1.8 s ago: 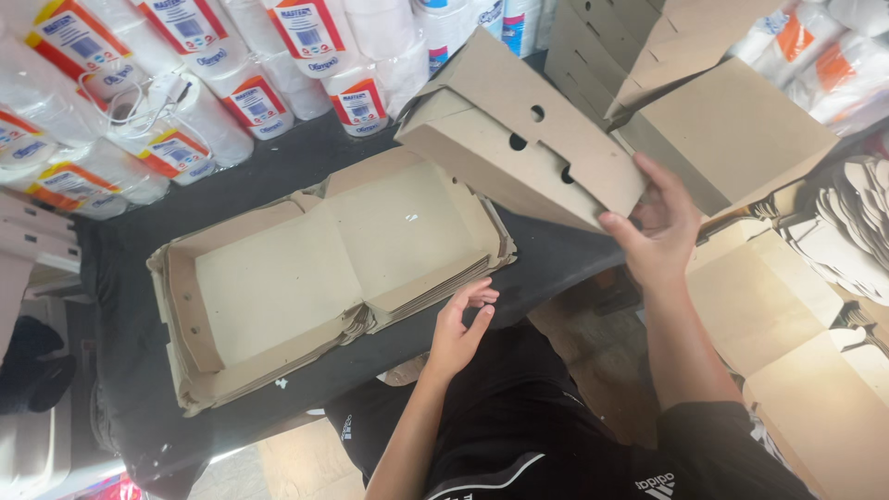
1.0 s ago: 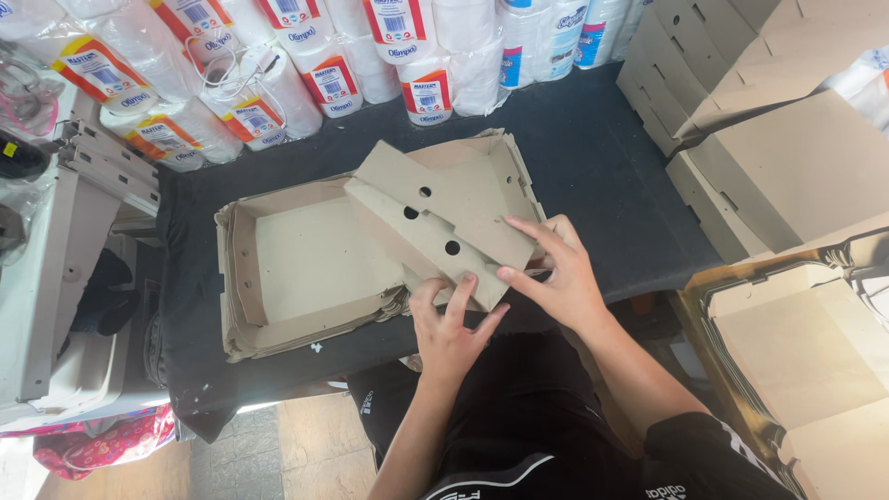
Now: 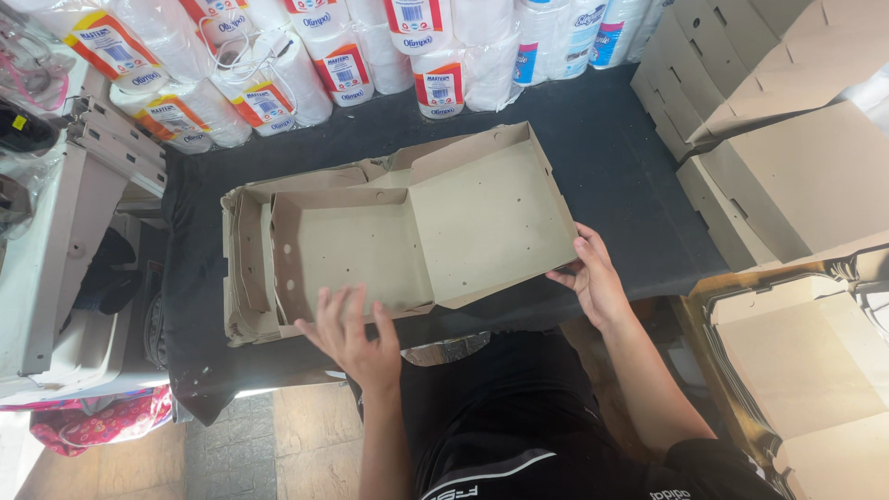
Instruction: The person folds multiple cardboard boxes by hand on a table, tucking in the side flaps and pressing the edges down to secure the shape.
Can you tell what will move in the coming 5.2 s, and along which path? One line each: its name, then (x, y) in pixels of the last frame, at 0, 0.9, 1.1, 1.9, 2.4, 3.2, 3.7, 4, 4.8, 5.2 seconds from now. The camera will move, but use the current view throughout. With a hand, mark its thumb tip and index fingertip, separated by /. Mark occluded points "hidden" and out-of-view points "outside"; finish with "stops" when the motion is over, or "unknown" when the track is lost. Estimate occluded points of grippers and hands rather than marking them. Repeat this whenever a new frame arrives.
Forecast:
brown cardboard clamshell box: (421, 229) (420, 245) (420, 246) (408, 263) (412, 264) (421, 262) (428, 256) (425, 258) (417, 261) (413, 260)
left hand: (376, 300)/(363, 287) (549, 298)/(546, 293) (545, 294)/(544, 292) (495, 195)/(486, 167) (475, 161)/(483, 156) (508, 250)/(502, 232) (494, 357)/(492, 304) (436, 343)/(439, 317) (408, 329)/(406, 326) (406, 327)/(407, 326)
right hand: (580, 240)/(568, 225) (570, 270)/(572, 236) (569, 270)/(571, 238) (587, 276)/(574, 246) (586, 286)/(574, 254) (616, 256)/(585, 244) (628, 253)/(586, 251) (626, 254)/(578, 242) (466, 333)/(459, 301) (466, 339)/(459, 303)

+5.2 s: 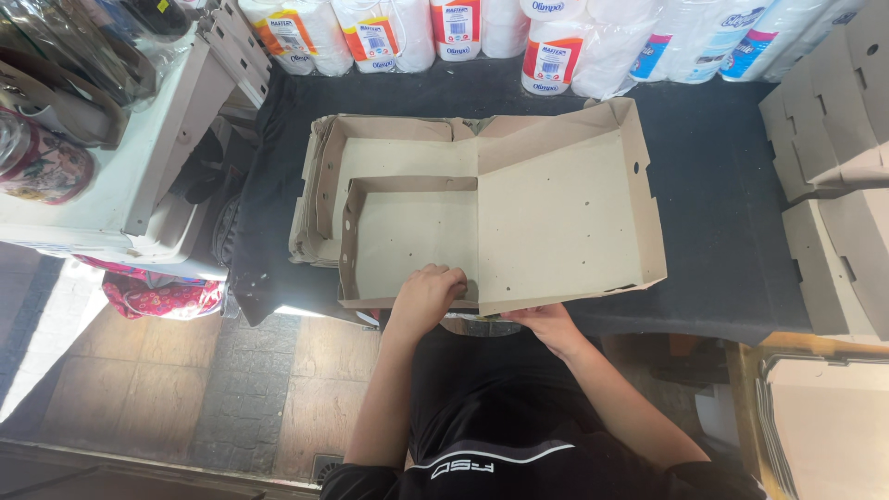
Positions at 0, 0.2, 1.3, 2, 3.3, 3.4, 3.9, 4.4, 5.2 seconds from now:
brown cardboard clamshell box: (481, 226) (481, 228) (487, 228) (488, 230) (498, 236) (498, 236) (495, 242) stops
left hand: (460, 288)/(460, 288) (459, 285)/(457, 285) (448, 192)/(448, 175) (448, 185)/(454, 184) (354, 205)/(348, 194) (346, 212)/(344, 206) (346, 210)/(345, 207) (352, 205)/(353, 200) (329, 266)/(334, 276)
right hand: (509, 318)/(511, 282) (506, 314)/(509, 274) (502, 320)/(515, 273) (531, 305)/(523, 286) (482, 346)/(471, 326) (467, 350)/(459, 332) (429, 332)/(422, 312) (435, 330)/(428, 315) (436, 316)/(429, 310)

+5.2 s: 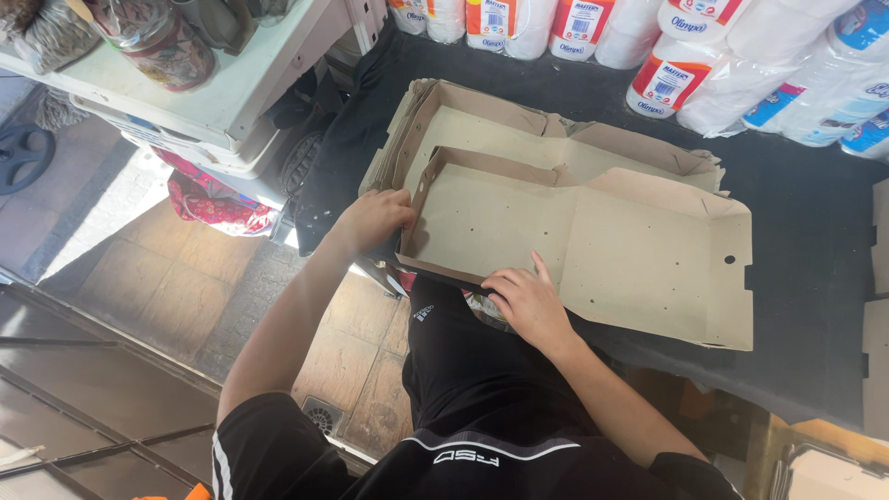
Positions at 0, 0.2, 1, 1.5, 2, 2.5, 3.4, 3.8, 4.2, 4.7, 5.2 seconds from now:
brown cardboard clamshell box: (569, 247) (570, 248) (570, 248) (571, 249) (568, 251) (567, 252) (569, 250) (568, 249) (564, 244) (563, 207) (544, 193)
left hand: (403, 219)/(404, 230) (406, 223)/(406, 231) (409, 226)/(406, 227) (396, 222)/(408, 219) (388, 225)/(402, 211) (390, 217)/(403, 203) (416, 173)/(433, 160) (419, 173)/(434, 149) (413, 170)/(430, 136) (408, 140)/(415, 113) (459, 213)/(452, 196)
right hand: (492, 296)/(486, 288) (492, 297)/(487, 289) (507, 294)/(500, 294) (521, 300)/(525, 313) (522, 307)/(524, 316) (523, 314)/(518, 326) (521, 317)/(517, 327) (522, 317)/(519, 327) (524, 315)/(519, 323) (542, 269)/(525, 273) (512, 246)/(497, 247)

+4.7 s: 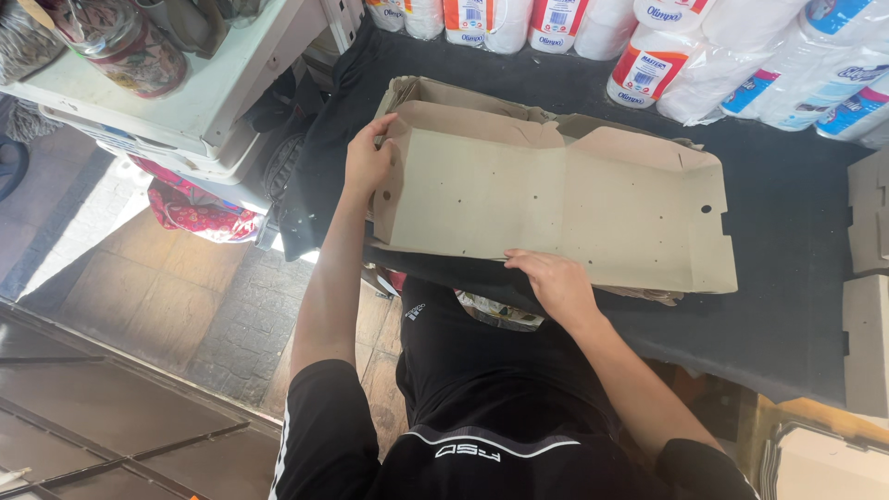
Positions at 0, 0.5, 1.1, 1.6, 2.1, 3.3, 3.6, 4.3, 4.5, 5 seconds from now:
brown cardboard clamshell box: (549, 201) (529, 188) (531, 185) (528, 181) (539, 175) (542, 181) (536, 186) stops
brown cardboard clamshell box: (872, 336) (872, 336) (872, 336) (872, 336) (872, 336) (872, 336) (872, 336) (872, 336) outside outside
left hand: (390, 140)/(395, 113) (445, 212)/(438, 194) (424, 211)/(416, 190) (497, 234)/(498, 213) (560, 258)/(564, 245) (552, 268)/(563, 252) (551, 266)/(564, 250) (625, 322)/(639, 316) (624, 321)/(638, 314) (620, 321)/(630, 321)
right hand: (529, 265)/(513, 269) (500, 242)/(485, 245) (474, 273)/(467, 260) (528, 265)/(520, 254) (630, 259)/(639, 249) (650, 286)/(649, 265) (657, 289)/(660, 271) outside outside outside

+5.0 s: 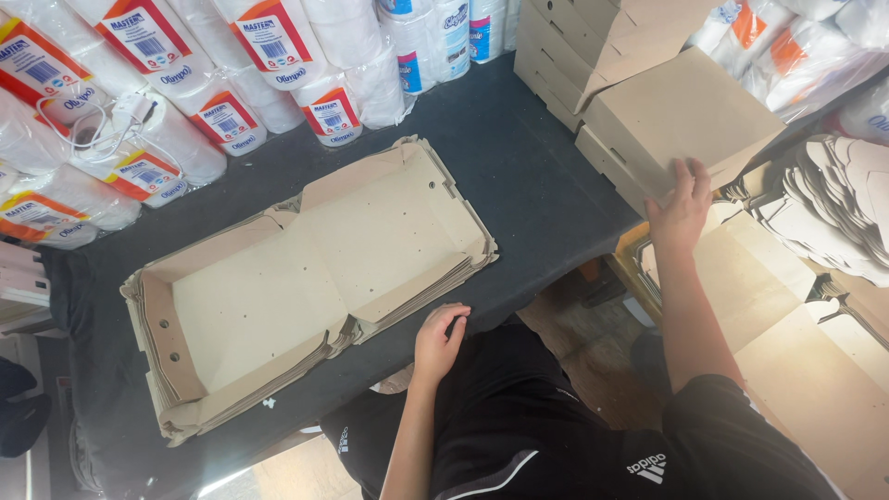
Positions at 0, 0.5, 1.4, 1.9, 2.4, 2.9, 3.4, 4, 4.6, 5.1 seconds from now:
brown cardboard clamshell box: (681, 122) (678, 129) (686, 139) (630, 151) (431, 181) (343, 280) (355, 269) (356, 264) (309, 289) (308, 296)
left hand: (463, 318)/(469, 311) (461, 321)/(468, 313) (460, 319)/(467, 313) (459, 320)/(467, 316) (440, 330)/(446, 318) (398, 319)/(361, 284) (396, 308)/(368, 280) (250, 385)/(262, 338) (364, 356)/(352, 339) (351, 352)/(354, 341)
right hand: (651, 202)/(678, 162) (653, 193)/(669, 171) (696, 201)/(691, 168) (676, 182)/(720, 143) (567, 202)/(595, 163) (432, 280)/(433, 233) (459, 249)/(448, 215) (521, 175)/(525, 160) (485, 222)/(483, 198) (470, 247)/(467, 210)

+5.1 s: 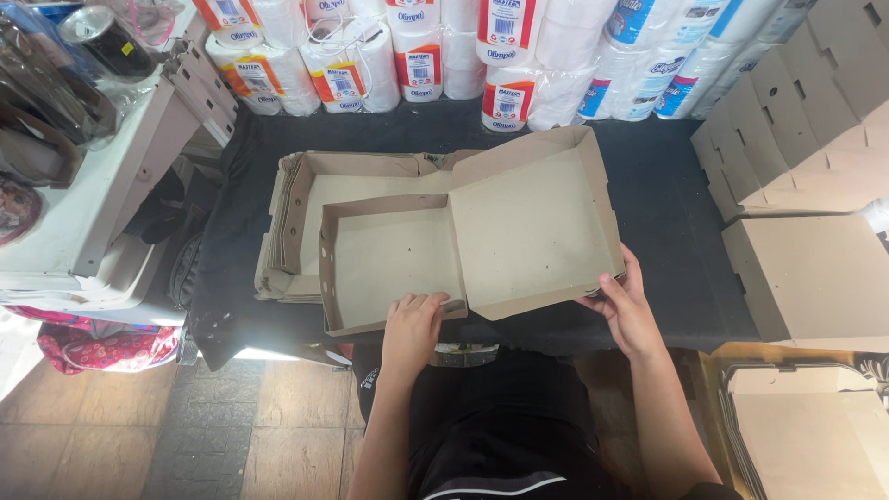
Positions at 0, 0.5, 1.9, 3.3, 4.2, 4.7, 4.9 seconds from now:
brown cardboard clamshell box: (461, 239) (431, 246) (399, 258) (413, 270) (408, 275) stops
left hand: (440, 309)/(447, 301) (482, 315)/(483, 304) (510, 340)/(507, 335) (512, 366)/(509, 361) (509, 378)/(504, 373) stops
right hand: (604, 274)/(612, 241) (572, 295)/(582, 264) (556, 281)/(555, 255) (529, 239)/(530, 216) (444, 219)/(442, 209) (465, 221)/(460, 208) (446, 220)/(442, 213)

